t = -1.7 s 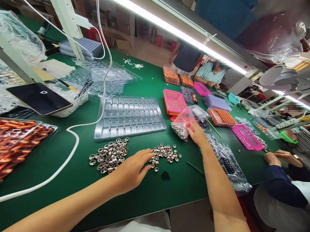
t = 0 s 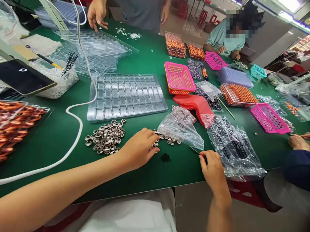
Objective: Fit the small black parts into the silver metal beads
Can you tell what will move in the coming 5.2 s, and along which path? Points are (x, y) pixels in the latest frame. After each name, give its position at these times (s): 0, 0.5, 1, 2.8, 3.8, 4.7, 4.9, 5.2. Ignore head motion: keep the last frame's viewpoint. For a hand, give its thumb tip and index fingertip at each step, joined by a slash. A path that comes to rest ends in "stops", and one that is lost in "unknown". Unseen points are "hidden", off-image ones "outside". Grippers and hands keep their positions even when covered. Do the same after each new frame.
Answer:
clear plastic bag of silver beads: (181, 128) (199, 126) (200, 133) stops
metal tweezers: (196, 151) (182, 150) (174, 171) (181, 169) (193, 167) (195, 172) stops
left hand: (156, 147)/(158, 140) (200, 136)/(199, 134) (182, 145)/(186, 137) (158, 153)/(163, 153) (155, 155)/(158, 154) (165, 158)/(164, 157) stops
right hand: (202, 156)/(200, 157) (183, 154)/(180, 148) (188, 159)/(184, 160) (181, 164)/(182, 160) (191, 168)/(191, 165) (187, 171)/(186, 167) (186, 171)/(185, 166) (185, 170)/(183, 166)

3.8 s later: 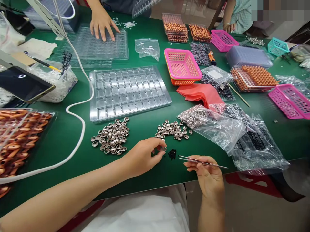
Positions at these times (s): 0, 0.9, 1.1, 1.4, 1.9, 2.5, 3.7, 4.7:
metal tweezers: (203, 162) (206, 167) (205, 167) (204, 167) (206, 168) (198, 176) (196, 180) (194, 185)
silver metal bead: (164, 148) (169, 152) (169, 151) (168, 152) (169, 153) (170, 156) stops
small black part: hidden (180, 157) (180, 157) (180, 157) (180, 157) (171, 157) stops
left hand: (162, 151)/(165, 150) (172, 154)/(171, 153) (172, 154)/(170, 152) (171, 155)/(170, 153) (172, 159)/(169, 155) (174, 164)/(169, 157) (173, 160)/(172, 156) (173, 160)/(173, 156)
right hand: (201, 164)/(201, 161) (196, 166)/(196, 162) (196, 166)/(194, 162) (195, 166)/(192, 161) (195, 166)/(195, 162) (185, 171)/(187, 168) (184, 172)/(185, 168) (183, 175)/(182, 171)

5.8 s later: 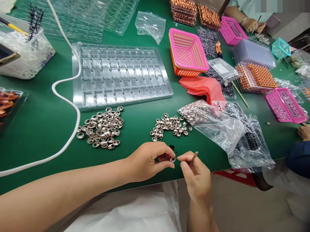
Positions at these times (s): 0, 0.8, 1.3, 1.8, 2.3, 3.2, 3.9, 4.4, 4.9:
metal tweezers: (193, 160) (190, 173) (185, 192) (181, 199) (182, 205) (182, 204) (180, 202) (191, 201) (185, 200)
silver metal bead: (172, 159) (173, 160) (173, 164) (173, 169) (174, 173) stops
left hand: (175, 163)/(174, 161) (174, 164)/(174, 160) (175, 172)/(174, 167) (177, 174)/(175, 171) (178, 175)/(176, 175) (174, 174)/(178, 175) (172, 174)/(176, 175) (181, 179)/(177, 170) (177, 182)/(177, 174)
right hand: (183, 162)/(178, 161) (179, 166)/(179, 160) (180, 173)/(175, 169) (180, 179)/(174, 172) (181, 183)/(173, 176) (182, 183)/(175, 176) (180, 182)/(172, 183) (183, 174)/(181, 174) (183, 183)/(175, 177)

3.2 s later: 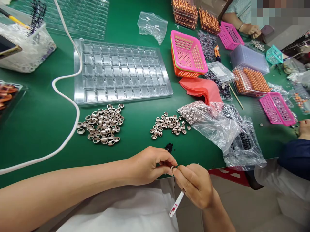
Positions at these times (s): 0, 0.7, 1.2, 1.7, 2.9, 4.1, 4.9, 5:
metal tweezers: (180, 198) (178, 196) (189, 194) (183, 194) (177, 184) (202, 159) (195, 158) (195, 158)
silver metal bead: (173, 168) (172, 168) (175, 167) (174, 169) (156, 159) (122, 136) stops
left hand: (173, 170)/(176, 171) (171, 170)/(175, 171) (179, 174)/(176, 166) (176, 177)/(176, 170) (155, 163)/(158, 160) (157, 146)/(158, 147) (162, 143)/(168, 142) (163, 143)/(167, 142)
right hand: (180, 179)/(173, 172) (178, 177)/(170, 179) (181, 170)/(180, 170) (181, 178)/(174, 173) (172, 171)/(173, 172) (192, 156)/(191, 152) (184, 155)/(184, 152) (184, 156)/(184, 152)

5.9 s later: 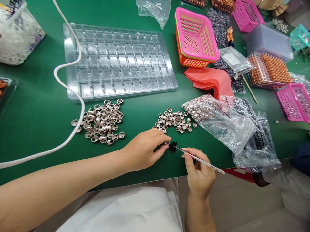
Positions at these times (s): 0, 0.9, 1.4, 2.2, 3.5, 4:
metal tweezers: (200, 160) (198, 158) (197, 160) (202, 164) (197, 178) (199, 176)
silver metal bead: (167, 142) (167, 143) (167, 143) (167, 143) (170, 148) (170, 149)
left hand: (166, 144)/(171, 143) (166, 146)/(171, 143) (166, 146)/(171, 143) (165, 146)/(170, 144) (170, 151)/(174, 149) (170, 152)/(175, 149)
right hand: (186, 155)/(186, 152) (183, 152)/(184, 149) (183, 153)/(184, 150) (187, 155)/(188, 153) (180, 165)/(182, 162) (183, 164)/(184, 162)

